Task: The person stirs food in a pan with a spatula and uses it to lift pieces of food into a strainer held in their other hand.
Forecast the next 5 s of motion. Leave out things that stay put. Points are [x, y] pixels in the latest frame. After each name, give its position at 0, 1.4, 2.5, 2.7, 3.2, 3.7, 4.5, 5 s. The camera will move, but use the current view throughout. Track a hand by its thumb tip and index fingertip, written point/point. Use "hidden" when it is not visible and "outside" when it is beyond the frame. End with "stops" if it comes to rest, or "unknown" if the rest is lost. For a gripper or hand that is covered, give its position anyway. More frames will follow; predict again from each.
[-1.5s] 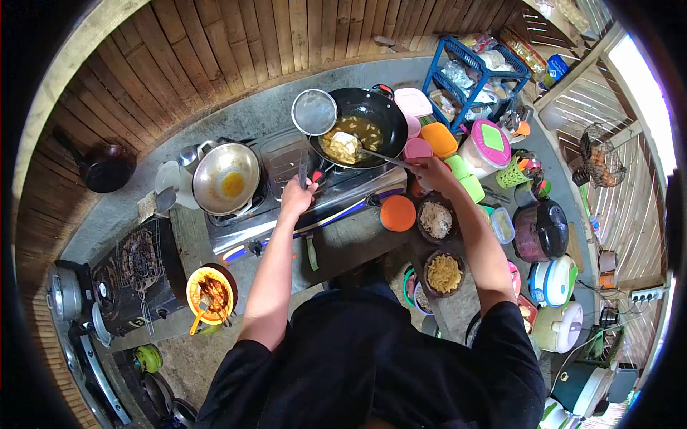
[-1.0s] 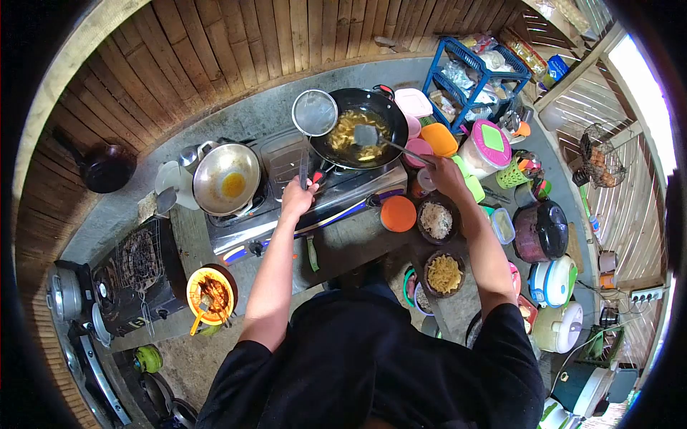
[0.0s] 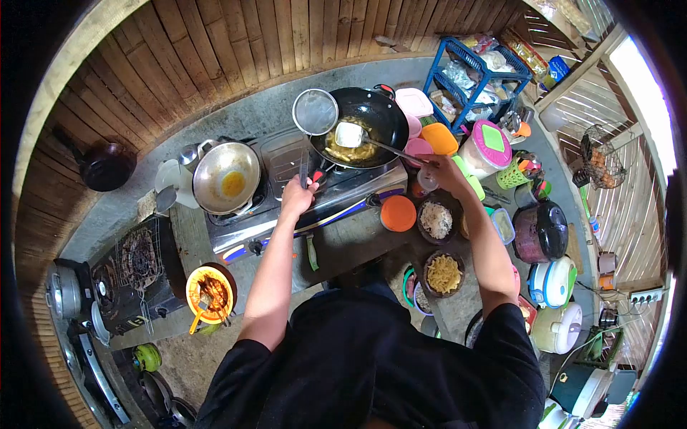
metal spatula: [371, 142] [371, 144] [364, 150] [379, 139] [394, 139] [370, 144] [368, 142] [388, 129]
right hand: [423, 163]/[418, 156] [415, 164]/[411, 158] [412, 169]/[405, 162] [427, 165]/[422, 157] [425, 156]/[423, 148] [418, 162]/[413, 156] [397, 149]/[392, 150] [425, 153]/[422, 146]

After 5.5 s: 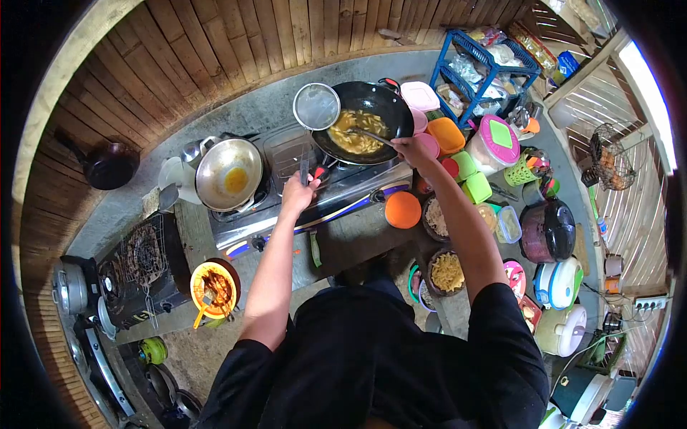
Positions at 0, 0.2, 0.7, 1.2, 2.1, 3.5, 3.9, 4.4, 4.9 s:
metal spatula: [369, 135] [363, 144] [405, 125] [370, 148] [391, 121] [388, 130] [391, 135] [366, 146] [404, 118]
right hand: [393, 143]/[389, 144] [402, 153]/[396, 152] [439, 155]/[438, 144] [419, 159]/[413, 155] [431, 147]/[429, 138] [434, 159]/[431, 148] [428, 152]/[428, 146] [422, 163]/[416, 158] [425, 149]/[426, 141]

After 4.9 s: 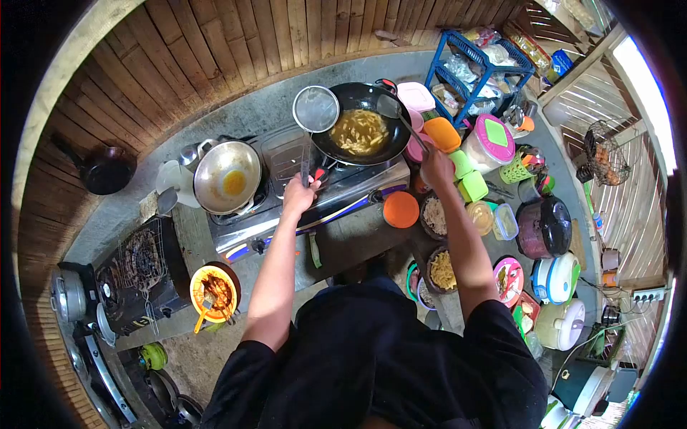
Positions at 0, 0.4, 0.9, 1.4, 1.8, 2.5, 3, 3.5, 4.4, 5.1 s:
metal spatula: [401, 119] [365, 136] [385, 134] [401, 117] [378, 148] [389, 123] [377, 142] [405, 107] [387, 129] [375, 138]
right hand: [423, 149]/[423, 141] [396, 150]/[394, 151] [433, 161]/[427, 151] [431, 141]/[429, 132] [422, 163]/[416, 155] [421, 139]/[419, 134] [424, 157]/[418, 150] [439, 136]/[436, 127] [436, 147]/[430, 139] [411, 142]/[405, 140]

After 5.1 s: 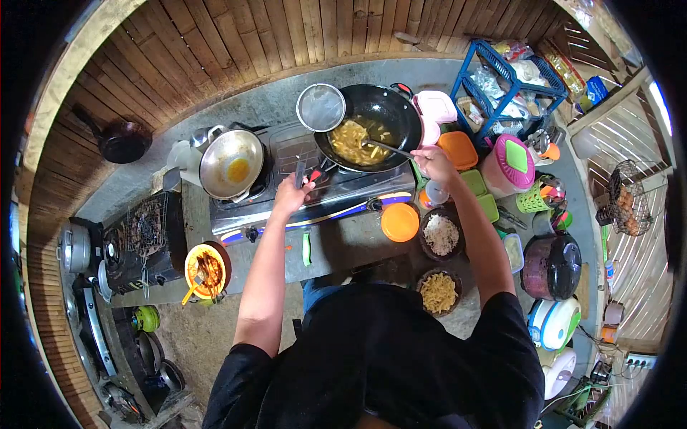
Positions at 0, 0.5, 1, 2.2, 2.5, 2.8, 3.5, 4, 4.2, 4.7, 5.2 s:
metal spatula: [379, 145] [397, 124] [390, 148] [372, 141] [370, 147] [398, 122] [370, 147] [395, 129] [409, 120] [382, 156] [404, 119]
right hand: [415, 154]/[411, 151] [440, 155]/[439, 146] [435, 161]/[431, 155] [411, 149]/[407, 146] [423, 159]/[417, 152] [440, 152]/[435, 142] [417, 155]/[410, 153] [441, 159]/[438, 150] [441, 149]/[441, 142] [432, 166]/[427, 162] [444, 151]/[441, 142]

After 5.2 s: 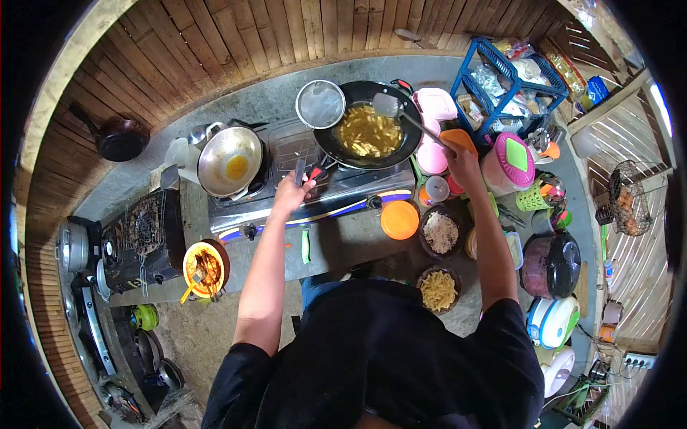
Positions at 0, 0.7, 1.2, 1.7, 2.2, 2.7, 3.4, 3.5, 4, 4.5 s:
metal spatula: [405, 116] [381, 156] [402, 117] [387, 136] [377, 140] [409, 113] [376, 149] [375, 142] [396, 117] [366, 147]
right hand: [445, 149]/[442, 140] [433, 165]/[428, 160] [441, 148]/[437, 140] [425, 149]/[422, 144] [435, 163]/[430, 154] [443, 141]/[443, 132] [433, 165]/[426, 159] [434, 162]/[427, 155] [429, 140]/[430, 133] [419, 158]/[412, 153]

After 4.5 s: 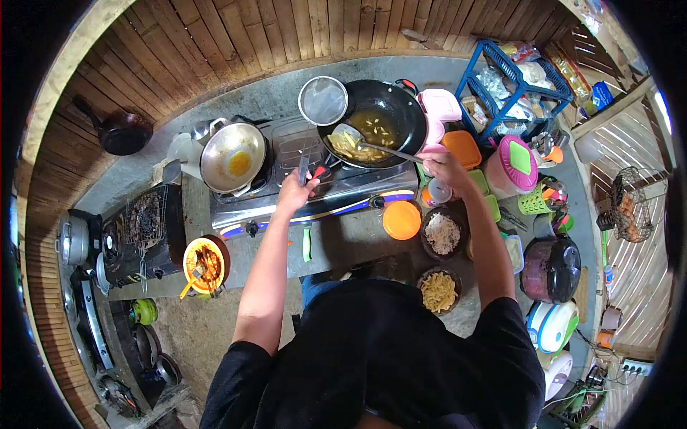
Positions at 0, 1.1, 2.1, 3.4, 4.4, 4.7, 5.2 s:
metal spatula: [370, 146] [379, 159] [403, 127] [409, 129] [416, 116] [394, 126] [375, 142]
right hand: [423, 159]/[416, 153] [414, 180]/[412, 174] [432, 151]/[432, 143] [445, 149]/[443, 143] [445, 148]/[446, 139] [427, 148]/[428, 141] [434, 163]/[428, 157]

